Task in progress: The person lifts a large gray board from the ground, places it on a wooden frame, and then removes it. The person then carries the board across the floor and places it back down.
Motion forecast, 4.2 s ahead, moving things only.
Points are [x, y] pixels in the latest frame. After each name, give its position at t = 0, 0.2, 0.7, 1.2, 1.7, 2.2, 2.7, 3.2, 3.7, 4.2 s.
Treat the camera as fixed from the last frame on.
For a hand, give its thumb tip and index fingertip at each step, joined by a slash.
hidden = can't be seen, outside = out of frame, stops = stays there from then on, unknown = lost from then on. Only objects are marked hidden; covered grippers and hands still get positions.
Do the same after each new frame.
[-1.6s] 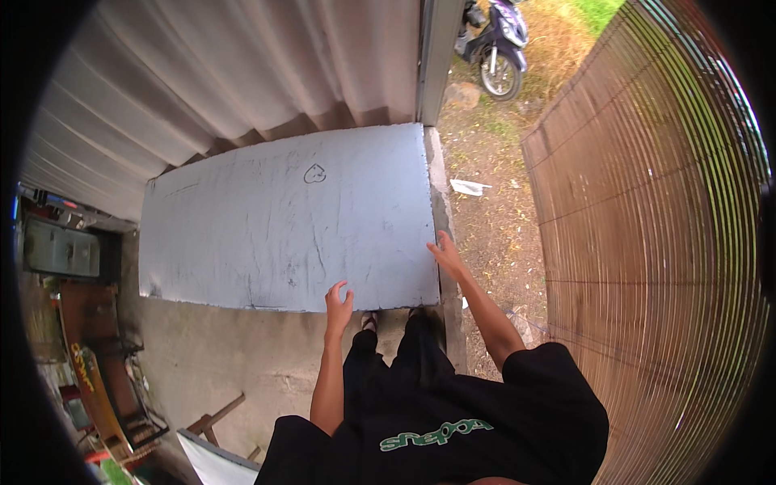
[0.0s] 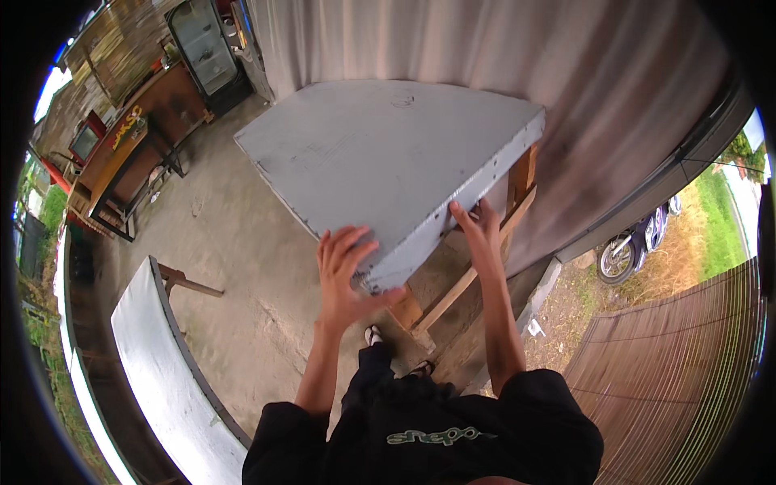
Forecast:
gray-topped wooden table: [394, 164] [390, 138] [357, 93] [327, 68] [293, 64] [264, 70] [257, 65] [243, 71] stops
left hand: [390, 278]/[377, 248] [360, 218]/[345, 187] [350, 167]/[296, 140] [331, 153]/[290, 138] [287, 123]/[278, 113] [275, 125]/[252, 111] [252, 42]/[242, 22] [215, 25]/[212, 10] [208, 18]/[207, 9] [201, 19]/[201, 12]
right hand: [457, 204]/[460, 195] [432, 151]/[439, 147] [354, 47]/[377, 56] [390, 132]/[386, 93] [360, 109]/[356, 71] [309, 51]/[311, 23] [270, 20]/[274, 1] [242, 7]/outside [230, 3]/outside [219, 5]/outside

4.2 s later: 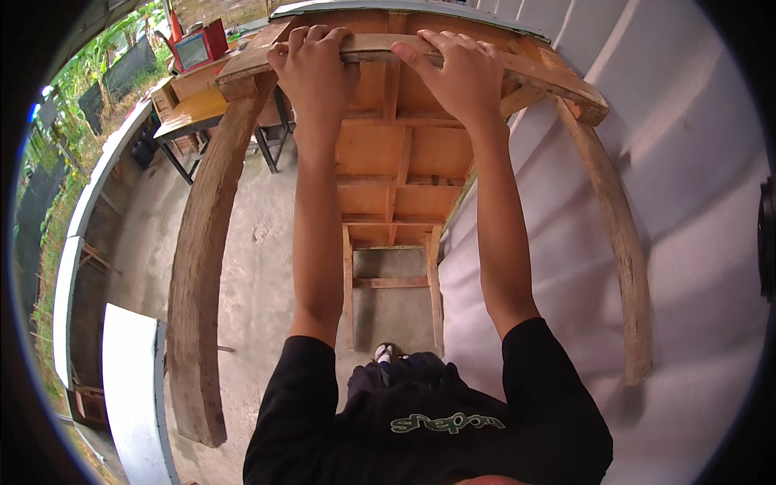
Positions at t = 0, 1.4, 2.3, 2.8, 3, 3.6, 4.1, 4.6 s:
gray-topped wooden table: [394, 158] [393, 135] [394, 153] [409, 143] stops
left hand: [338, 52]/[347, 34] [350, 11]/[356, 3] [350, 24]/[351, 8] [350, 185]/[347, 162] [300, 229]/[296, 211] [215, 246]/[212, 232] [210, 255]/[212, 247] [220, 182]/[225, 177]
right hand: [395, 55]/[428, 32] [385, 3]/[406, 4] [390, 13]/[413, 11] [366, 103]/[383, 67] [307, 180]/[320, 124] [256, 241]/[271, 206] [242, 253]/[251, 235] [253, 160]/[263, 150]

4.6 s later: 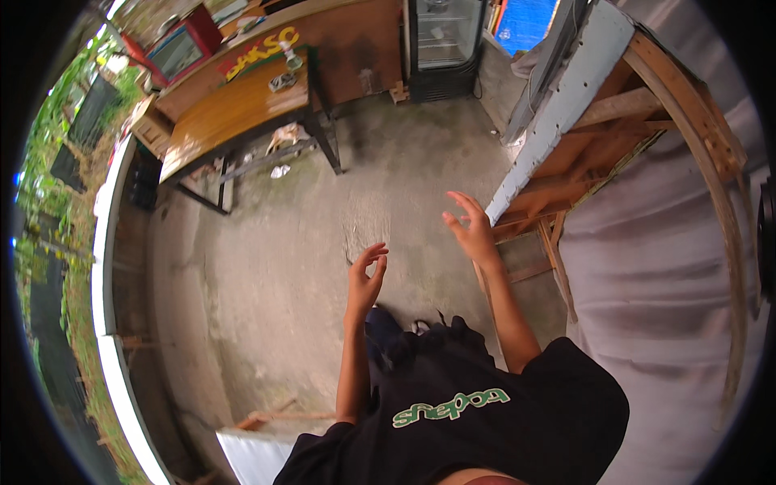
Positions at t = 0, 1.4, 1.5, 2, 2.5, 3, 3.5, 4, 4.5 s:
gray-topped wooden table: [582, 145] [617, 190] [619, 196] [606, 135] [624, 156] [579, 100] [503, 52] [460, 27] [489, 52]
left hand: [385, 257]/[384, 245] [539, 102]/[547, 106] [552, 99]/[559, 104] [617, 45]/[646, 37] [657, 79]/[688, 82] [578, 7]/[610, 6] outside outside [546, 32]/[559, 34]
right hand: [448, 216]/[452, 195] [560, 145]/[566, 177] [564, 149]/[566, 183] [564, 121]/[574, 175] [565, 125]/[577, 165] [512, 84]/[522, 120] [429, 45]/[430, 76] [384, 37]/[381, 63] [396, 31]/[370, 29]

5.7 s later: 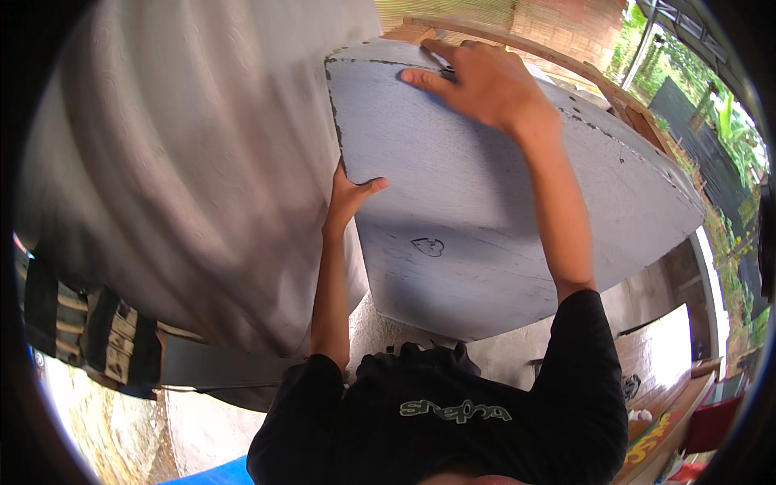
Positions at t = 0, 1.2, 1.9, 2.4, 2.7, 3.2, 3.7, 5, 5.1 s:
gray-topped wooden table: [467, 206] [451, 346] [341, 433] [393, 454] [501, 387] [637, 335] [651, 281] [545, 287] [546, 290]
left hand: [389, 181]/[359, 147] [361, 342]/[317, 309] [268, 408]/[241, 369] [242, 427]/[174, 422] [331, 447]/outside [642, 260]/[661, 240] [655, 263]/[643, 231] [581, 282]/[598, 344] [580, 280]/[600, 345]
right hand: [409, 81]/[440, 52] [405, 329]/[399, 153] outside/[209, 321] [566, 388]/[655, 262] [648, 271]/[684, 203] [674, 228]/[693, 191] [662, 249]/[664, 177] [546, 295]/[517, 294] [540, 295]/[517, 295]

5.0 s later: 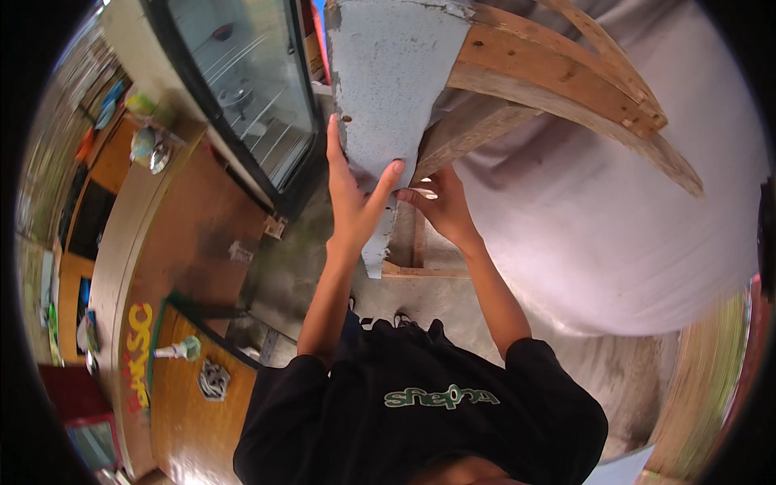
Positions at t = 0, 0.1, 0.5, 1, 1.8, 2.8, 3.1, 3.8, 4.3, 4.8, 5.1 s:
gray-topped wooden table: [418, 121] [414, 124] [371, 111] [296, 79] [259, 101] [218, 132] [237, 113] [259, 92] [238, 71] [221, 64] [191, 71]
left hand: [399, 164]/[336, 120] [402, 161]/[334, 121] [355, 126]/[300, 86] [261, 82]/[239, 57] [257, 110]/[235, 83] [215, 143]/[188, 130] [233, 118]/[206, 108] [258, 120]/[215, 108] [237, 89]/[205, 80] [180, 53]/[161, 33] [172, 34]/[166, 13]
right hand: [401, 192]/[418, 154] [404, 189]/[418, 151] [359, 162]/[384, 122] [275, 121]/[308, 93] [259, 85]/[292, 62] [212, 134]/[237, 102] [244, 88]/[268, 64] [270, 91]/[285, 79] [237, 71]/[256, 53] [223, 84]/[247, 64] [218, 82]/[244, 66]

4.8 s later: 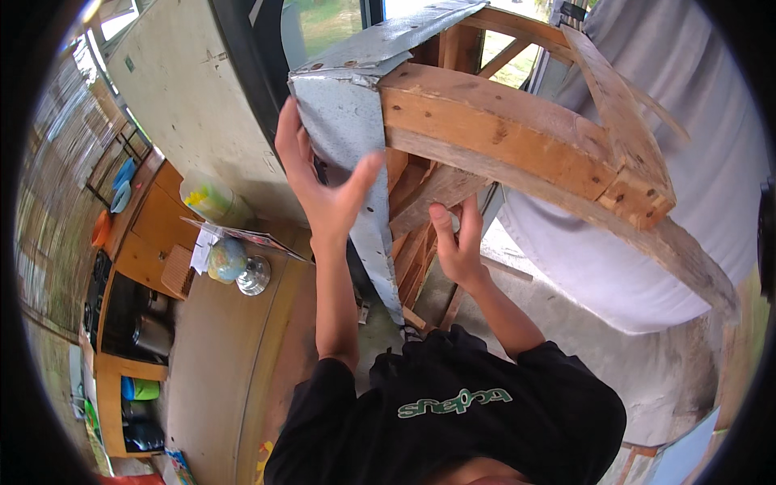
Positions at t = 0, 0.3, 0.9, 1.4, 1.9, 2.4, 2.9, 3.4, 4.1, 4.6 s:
gray-topped wooden table: [406, 170] [389, 184] [374, 212] [395, 166] [409, 159] [416, 160] [407, 145] [384, 163] [350, 192] [355, 189]
left hand: [385, 153]/[291, 100] [373, 114]/[317, 61] [346, 164]/[277, 113] [390, 122]/[314, 62] [397, 162]/[337, 118] [396, 174]/[360, 130] [388, 159]/[351, 112] [372, 168]/[324, 122] [326, 131]/[255, 75] [319, 147]/[238, 92]
right hand: [435, 205]/[447, 174] [436, 204]/[443, 176] [442, 234]/[441, 207] [451, 181]/[453, 156] [432, 188]/[447, 165] [424, 192]/[440, 169] [416, 181]/[431, 167] [403, 186]/[422, 165] [378, 208]/[396, 185] [385, 222]/[395, 211]

